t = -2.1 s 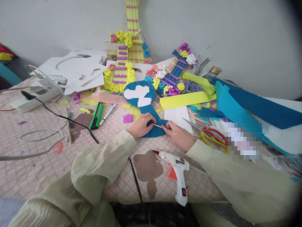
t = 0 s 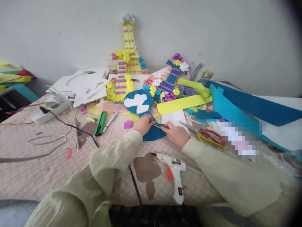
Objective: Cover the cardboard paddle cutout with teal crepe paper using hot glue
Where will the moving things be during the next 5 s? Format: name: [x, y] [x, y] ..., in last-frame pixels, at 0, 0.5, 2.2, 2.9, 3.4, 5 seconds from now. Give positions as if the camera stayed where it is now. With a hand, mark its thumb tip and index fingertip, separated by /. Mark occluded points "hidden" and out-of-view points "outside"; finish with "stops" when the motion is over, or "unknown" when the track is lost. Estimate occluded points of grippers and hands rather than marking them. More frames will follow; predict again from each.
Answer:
thin wooden stick: [160, 128] [160, 127] [192, 145] [193, 147] stops
left hand: [155, 122]/[152, 123] [151, 131]/[154, 130] [151, 135]/[155, 130] stops
right hand: [167, 132]/[160, 128] [168, 132]/[160, 128] [197, 149]/[197, 150] [161, 125]/[162, 126] unknown

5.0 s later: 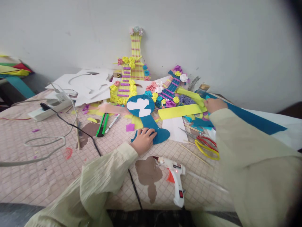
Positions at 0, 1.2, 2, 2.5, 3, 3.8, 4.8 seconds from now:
teal paper-covered cardboard paddle: [147, 120] [157, 128] [157, 128] [149, 121] [150, 120] [148, 121] [159, 102]
white hot glue gun: [174, 169] [175, 159] [198, 149] [190, 113] [189, 121] [181, 125] [204, 120]
left hand: [152, 139]/[157, 134] [130, 161]/[136, 152] [162, 202]/[170, 202] [156, 139]/[158, 135] [157, 139]/[158, 136] [146, 154]/[144, 156] [152, 126]/[146, 118]

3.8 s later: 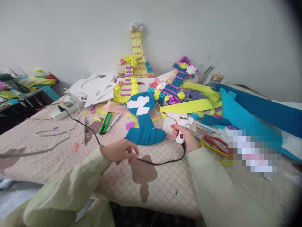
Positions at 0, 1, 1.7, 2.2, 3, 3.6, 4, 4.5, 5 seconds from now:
teal paper-covered cardboard paddle: [144, 120] [154, 99] [171, 112] [166, 108] [169, 111] [168, 113] [169, 112] [155, 106] [160, 106]
white hot glue gun: [182, 123] [207, 118] [198, 133] [193, 133] [199, 132] [196, 134] [198, 137] [204, 133] hidden
left hand: [139, 152]/[139, 155] [142, 125]/[138, 116] [156, 134]/[157, 129] [153, 133]/[153, 126] [155, 136]/[155, 128] [155, 135]/[153, 128] [154, 134]/[153, 127] [148, 127]/[144, 119] [144, 123]/[142, 119]
right hand: [175, 125]/[172, 127] [194, 121]/[188, 120] [169, 132]/[177, 134] [168, 134]/[173, 135] [170, 133]/[177, 133] [171, 133]/[177, 133] [170, 134]/[176, 134] [174, 131]/[181, 128] unknown

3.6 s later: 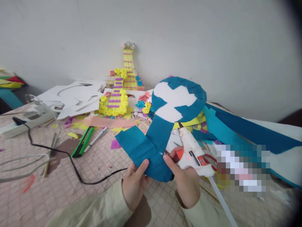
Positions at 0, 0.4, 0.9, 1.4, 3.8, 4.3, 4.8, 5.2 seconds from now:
teal paper-covered cardboard paddle: [161, 129] [162, 129] [147, 121] [152, 121] [148, 133] [141, 139] [135, 132] [100, 118]
white hot glue gun: [193, 154] [194, 159] [199, 154] hidden hidden hidden [194, 145] [152, 185]
left hand: [149, 159]/[145, 147] [147, 158]/[145, 146] [140, 149]/[134, 136] [135, 143]/[132, 136] [138, 159]/[142, 143] [142, 161]/[130, 136] [136, 153]/[126, 133] [111, 134]/[96, 122]
right hand: [167, 155]/[173, 155] [166, 157]/[172, 157] [171, 152]/[177, 148] unknown

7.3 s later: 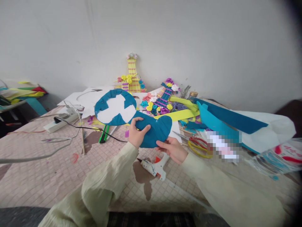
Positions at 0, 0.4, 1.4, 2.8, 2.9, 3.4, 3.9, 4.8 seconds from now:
teal paper-covered cardboard paddle: [139, 120] [141, 124] [135, 123] [138, 129] stops
left hand: [149, 126]/[143, 121] [150, 130]/[144, 124] [144, 128]/[139, 124] [143, 138]/[141, 138] [144, 138]/[141, 139] [144, 138]/[141, 139] [145, 141]/[142, 138] [144, 140]/[142, 134]
right hand: [157, 141]/[157, 141] [157, 136]/[156, 134] [162, 134]/[163, 139] [150, 141]/[145, 139] [150, 141]/[145, 139] [144, 136]/[146, 136] [144, 137]/[147, 136] [146, 135]/[147, 135]

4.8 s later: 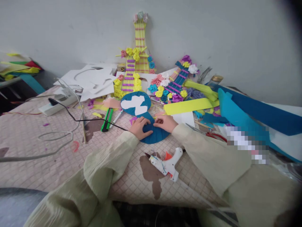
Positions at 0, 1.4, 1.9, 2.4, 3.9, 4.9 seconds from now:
teal paper-covered cardboard paddle: [144, 117] [145, 117] [145, 117] [144, 116] [145, 124] [151, 135]
white hot glue gun: [168, 165] [168, 165] [168, 165] [168, 165] [230, 128] [266, 193]
left hand: [152, 131]/[150, 125] [150, 126]/[151, 126] [150, 126]/[151, 126] [151, 125]/[151, 126] [144, 124]/[141, 118] [149, 116]/[152, 111]
right hand: [154, 125]/[155, 125] [161, 125]/[160, 125] [170, 114]/[171, 118] [156, 138]/[151, 135] [210, 138]/[213, 143] [238, 194]/[227, 203]

